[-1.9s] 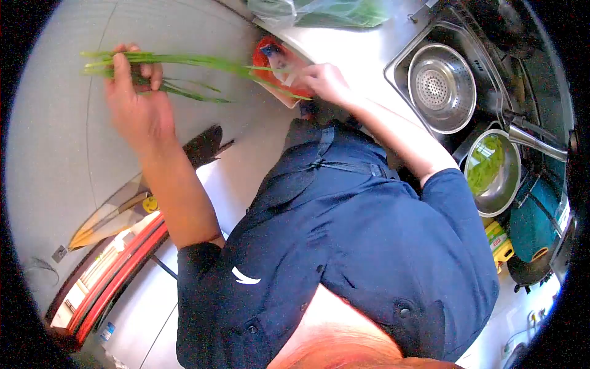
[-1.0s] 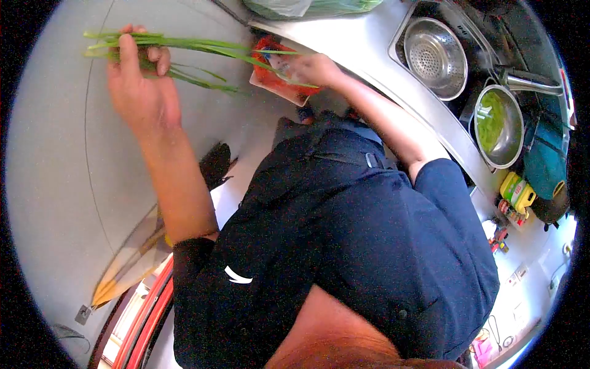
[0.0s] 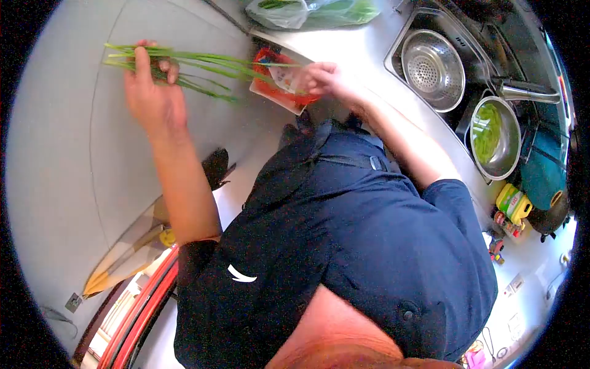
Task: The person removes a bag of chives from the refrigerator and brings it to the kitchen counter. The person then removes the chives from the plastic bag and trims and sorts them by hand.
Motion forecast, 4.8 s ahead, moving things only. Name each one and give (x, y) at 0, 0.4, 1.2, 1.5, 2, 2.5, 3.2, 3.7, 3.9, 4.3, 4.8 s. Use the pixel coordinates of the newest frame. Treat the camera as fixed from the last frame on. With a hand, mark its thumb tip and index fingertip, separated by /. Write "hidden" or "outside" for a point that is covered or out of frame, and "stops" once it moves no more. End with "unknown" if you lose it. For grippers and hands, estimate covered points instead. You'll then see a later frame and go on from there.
small bunch of chives: (183, 60) (183, 60) (180, 68) (173, 80) (175, 86) (188, 73) (256, 36) (442, 58) (457, 68) (440, 73) (440, 64)
left hand: (136, 53)/(144, 43) (139, 52)/(147, 40) (135, 61)/(142, 52) (125, 83)/(133, 80) (117, 90)/(125, 94) (124, 77)/(132, 80) (180, 13)/(191, 19) (427, 18)/(434, 26) (436, 41)/(433, 42) (391, 37)/(390, 40) (302, 65)/(309, 60)
right hand: (309, 72)/(301, 75) (303, 61)/(294, 66) (296, 77)/(293, 76) (290, 79)/(285, 73) (295, 63)/(296, 63) (314, 68)/(308, 67) (333, 57)/(332, 15) (435, 57)/(427, 60) (455, 68)/(448, 70) (435, 72)/(438, 74) (436, 42)/(435, 43)

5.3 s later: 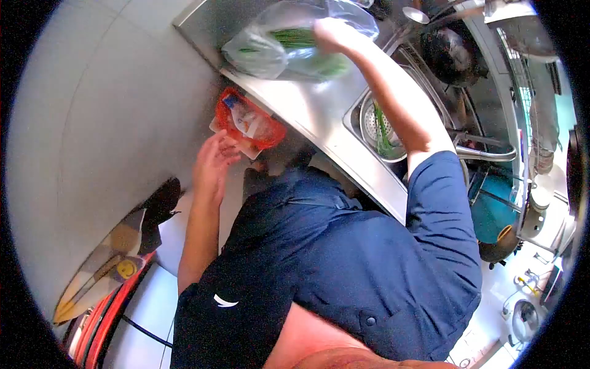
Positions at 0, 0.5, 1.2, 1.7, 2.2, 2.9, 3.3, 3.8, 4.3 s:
thick bunch of chives: hidden hidden hidden hidden hidden (312, 40) (309, 32) (377, 14) (373, 44)
translucent plastic bag: (297, 42) (295, 43) (296, 46) (295, 43) (309, 42) stops
left hand: (214, 140)/(224, 131) (200, 147)/(209, 138) unknown
right hand: (320, 39)/(320, 37) (334, 47)/(339, 51) (334, 63)/(333, 61) (333, 57)/(336, 53) (322, 45)/(324, 35) (334, 53)/(333, 48) (345, 33)/(343, 32) (438, 17)/(424, 12) (464, 51)/(455, 27)

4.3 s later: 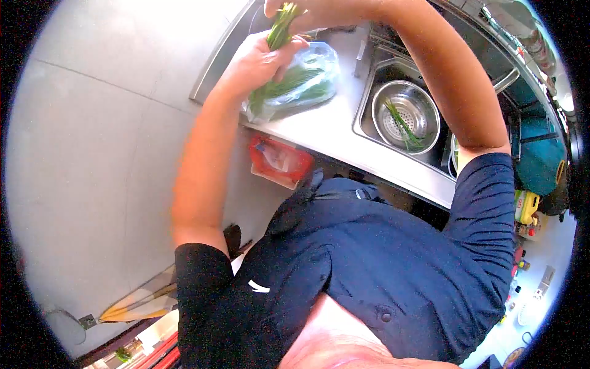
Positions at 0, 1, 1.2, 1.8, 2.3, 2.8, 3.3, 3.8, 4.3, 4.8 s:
thick bunch of chives: (271, 57) (271, 109) (272, 103) (273, 103) (275, 102) (272, 108) (274, 117) (268, 111) (282, 111) (282, 113)
left hand: (300, 46)/(303, 47) (283, 85)/(293, 87) (288, 86)/(295, 89) (292, 92)/(297, 93) (289, 90)/(298, 92) (289, 97)/(296, 101) (287, 99)/(296, 98) (286, 98)/(292, 99) (294, 112)/(296, 110) (295, 113)/(298, 109)
right hand: (304, 17)/(295, 8) (289, 72)/(284, 66) (290, 77)/(285, 69) (294, 74)/(289, 68) (300, 75)/(294, 72) (313, 68)/(303, 68) (308, 69)/(299, 72) (304, 77)/(308, 85) (302, 75)/(301, 70) (302, 80)/(302, 78)

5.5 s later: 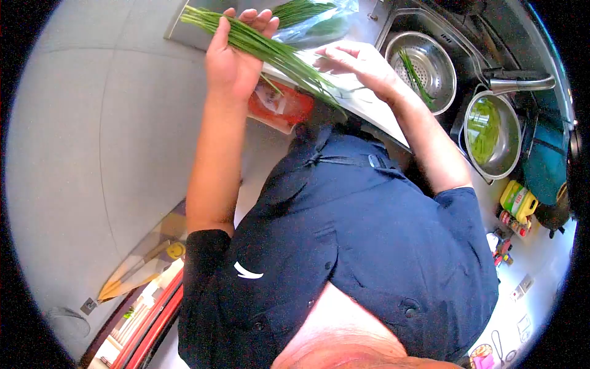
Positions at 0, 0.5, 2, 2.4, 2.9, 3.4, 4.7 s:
thick bunch of chives: (258, 46) (272, 49) (279, 56) (278, 56) (266, 54) (220, 77) (274, 56)
left hand: (224, 19)/(237, 11) (231, 24)/(244, 15) (245, 37)/(248, 30) (246, 38)/(248, 31) (229, 38)/(234, 31) (164, 72)/(164, 64) (230, 29)/(233, 17)
right hand: (327, 51)/(316, 53) (331, 60)/(329, 52) (325, 67)/(326, 57) (325, 67)/(324, 61) (352, 44)/(342, 32) (318, 90)/(315, 85) (377, 70)/(371, 65)

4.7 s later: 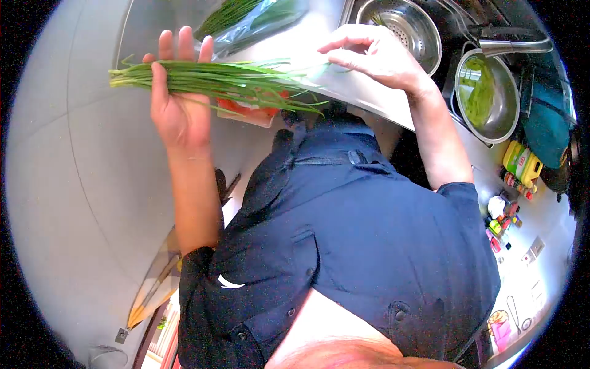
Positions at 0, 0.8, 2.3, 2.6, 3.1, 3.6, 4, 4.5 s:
thick bunch of chives: (207, 78) (205, 72) (196, 76) (193, 77) (192, 75) (191, 78) (169, 92) (134, 151)
left hand: (152, 68)/(149, 56) (150, 63)/(145, 50) (138, 71)/(135, 58) (139, 72)/(134, 61) (139, 70)/(136, 58) (140, 73)/(134, 62) (111, 97)/(106, 88) (102, 152)/(97, 139)
right hand: (334, 58)/(328, 52) (328, 64)/(321, 61) (332, 71)/(321, 71) (322, 75)/(314, 72) (299, 78)/(289, 77) (294, 89)/(285, 84) (292, 85)/(286, 82) (251, 100)/(250, 95)

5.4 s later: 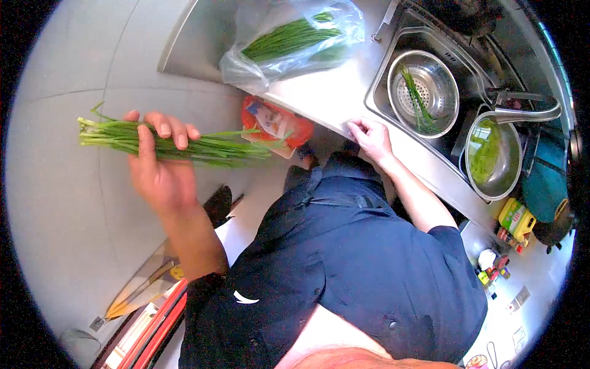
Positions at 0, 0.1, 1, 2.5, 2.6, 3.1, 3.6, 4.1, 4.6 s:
thick bunch of chives: (171, 144) (177, 138) (175, 150) hidden (181, 149) (180, 153) (177, 149) (174, 147) (182, 148)
large bundle of chives: (289, 40) (289, 40) (284, 42) (274, 38) (274, 38) (274, 40) (279, 40) (282, 39) (277, 40)
left hand: (138, 132)/(137, 107) (143, 124)/(142, 99) (160, 138)/(159, 119) unknown
right hand: (350, 127)/(348, 124) (353, 125)/(352, 123) (288, 31)/(288, 31) (293, 31)/(294, 21) (293, 31)/(295, 22) (296, 30)/(296, 21) (299, 33)/(307, 23) (301, 31)/(299, 17) (308, 48)/(296, 36)

